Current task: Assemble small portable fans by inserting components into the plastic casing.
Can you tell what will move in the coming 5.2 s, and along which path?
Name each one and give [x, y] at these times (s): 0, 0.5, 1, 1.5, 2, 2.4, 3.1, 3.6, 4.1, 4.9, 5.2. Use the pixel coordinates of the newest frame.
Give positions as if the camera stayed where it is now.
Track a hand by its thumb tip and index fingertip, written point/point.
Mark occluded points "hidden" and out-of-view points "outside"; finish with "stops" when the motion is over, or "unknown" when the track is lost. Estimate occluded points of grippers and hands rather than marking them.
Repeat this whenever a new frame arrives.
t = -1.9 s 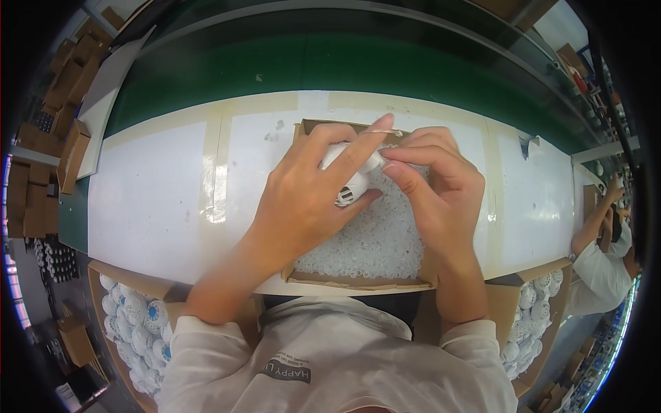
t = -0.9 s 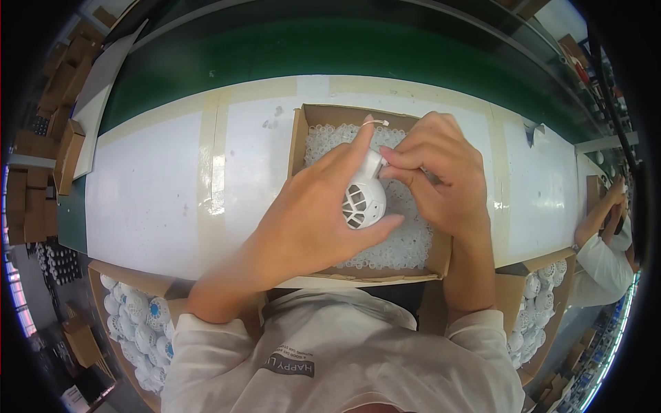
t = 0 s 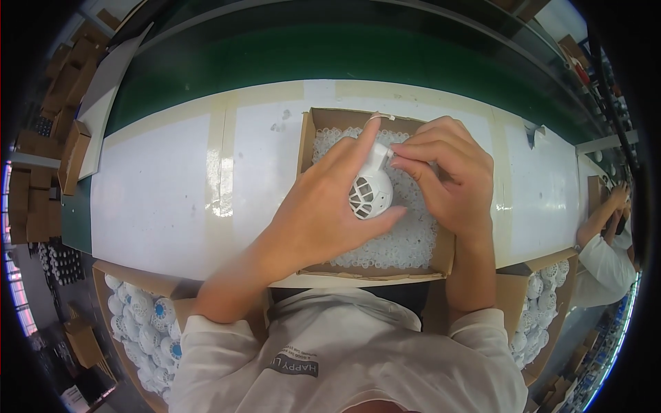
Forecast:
white mini fan head with blue cap: [369, 191] [371, 196] [369, 194] [363, 192] [358, 209] [325, 194] [340, 226] [354, 199] [359, 222] [368, 197] [215, 152]
small translucent plastic ring: hidden hidden hidden hidden hidden [396, 137] [390, 163] [387, 162] [394, 184] hidden hidden
left hand: [392, 214]/[372, 116] [392, 217]/[379, 130] [390, 214]/[379, 126] [388, 208]/[386, 120] [379, 200]/[396, 140] [303, 134]/[372, 124] [352, 189]/[385, 151] [367, 177]/[365, 154] [370, 178]/[371, 170] [391, 170]/[380, 142] [233, 165]/[217, 122]
right hand: [400, 164]/[403, 151] [406, 167]/[406, 163] [399, 168]/[406, 164] [405, 177]/[405, 159] [404, 162]/[401, 153] [409, 143]/[402, 130] [395, 171]/[388, 157] [397, 180]/[391, 164] [392, 188]/[395, 174] [419, 146]/[410, 110] [396, 172]/[379, 155]

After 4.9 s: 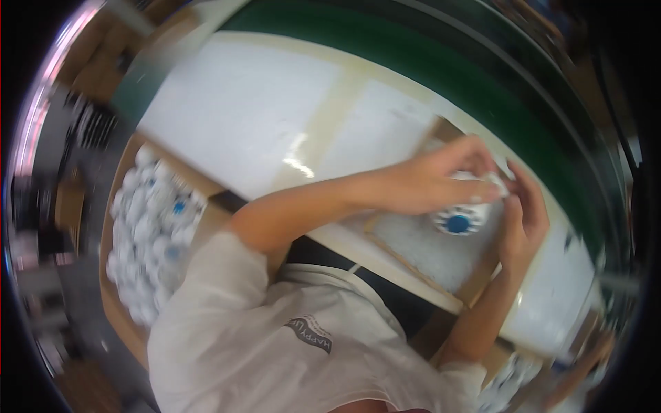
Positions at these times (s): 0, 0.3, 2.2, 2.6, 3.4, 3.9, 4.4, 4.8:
white mini fan head with blue cap: [462, 209] [377, 98] hidden hidden hidden hidden hidden hidden
left hand: [495, 196]/[486, 175] [399, 117]/[388, 78] [135, 211]/[134, 203] [149, 215]/[152, 199] [485, 205]/[519, 207] [431, 121]/[440, 116] [492, 104]/[503, 98] [570, 191]/[576, 169]
right hand: [505, 195]/[510, 165] [468, 208]/[463, 187] unknown

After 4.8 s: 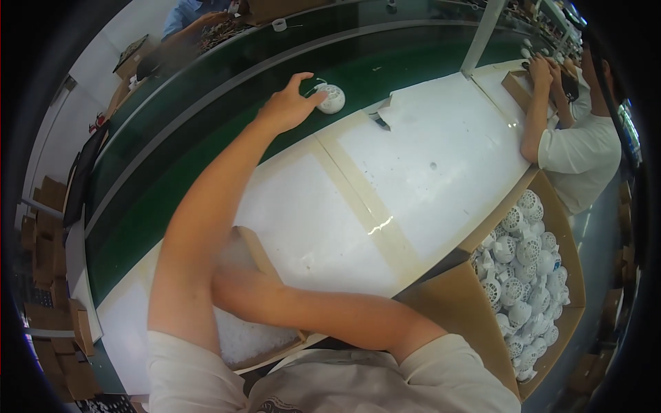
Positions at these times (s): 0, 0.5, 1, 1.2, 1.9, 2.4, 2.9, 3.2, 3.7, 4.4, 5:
white mini fan head with blue cap: [329, 99] [277, 114] [158, 296] [164, 299] [175, 299] [193, 314] [202, 316] [183, 312] [158, 328] [150, 332] [159, 331]
small translucent plastic ring: hidden hidden [187, 264] [192, 263] [197, 276] [199, 282] hidden hidden hidden hidden hidden
left hand: [322, 99]/[307, 78] [295, 115]/[286, 84] [197, 283]/[171, 257] [203, 287]/[180, 262] [213, 289]/[166, 258] [239, 312]/[171, 260] [238, 310]/[182, 262] [220, 310]/[172, 261] [148, 301]/[171, 254] [147, 314]/[156, 255] [156, 313]/[172, 257]
right hand: [226, 294]/[219, 294] [229, 294]/[216, 289] [197, 273]/[183, 252] [201, 269]/[186, 251] [212, 280]/[190, 265] [208, 286]/[192, 261] [216, 274]/[187, 274] [198, 276]/[174, 258] [251, 266]/[245, 265] [251, 265]/[246, 261] [222, 270]/[215, 265]

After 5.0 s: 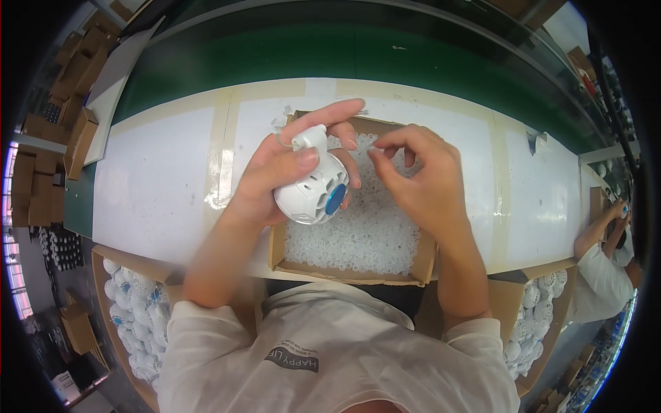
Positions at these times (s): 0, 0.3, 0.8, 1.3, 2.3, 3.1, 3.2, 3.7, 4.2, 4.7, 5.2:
white mini fan head with blue cap: [311, 185] [323, 201] [328, 203] [318, 229] [336, 196] [335, 204] [336, 205] [340, 225] [343, 234] [339, 227] [347, 217]
small translucent plastic ring: [371, 149] [389, 134] [382, 148] [365, 188] [370, 169] [372, 186] [372, 186] [383, 185] hidden hidden hidden
left hand: [306, 153]/[354, 101] [342, 188]/[376, 132] [354, 197]/[379, 131] [336, 222]/[357, 161] [346, 190]/[360, 161] [346, 219]/[358, 162] [347, 216]/[359, 160] [352, 182]/[365, 162] [364, 200]/[371, 167] [359, 175]/[370, 171] [366, 279]/[363, 145]
right hand: [381, 156]/[381, 147] [393, 143]/[399, 129] [392, 150]/[396, 139] [370, 197]/[369, 184] [367, 184]/[367, 171] [369, 192]/[368, 173] [368, 197]/[369, 179] [377, 189]/[386, 182] [379, 200]/[392, 192] [378, 193]/[389, 186] [360, 238]/[353, 189]

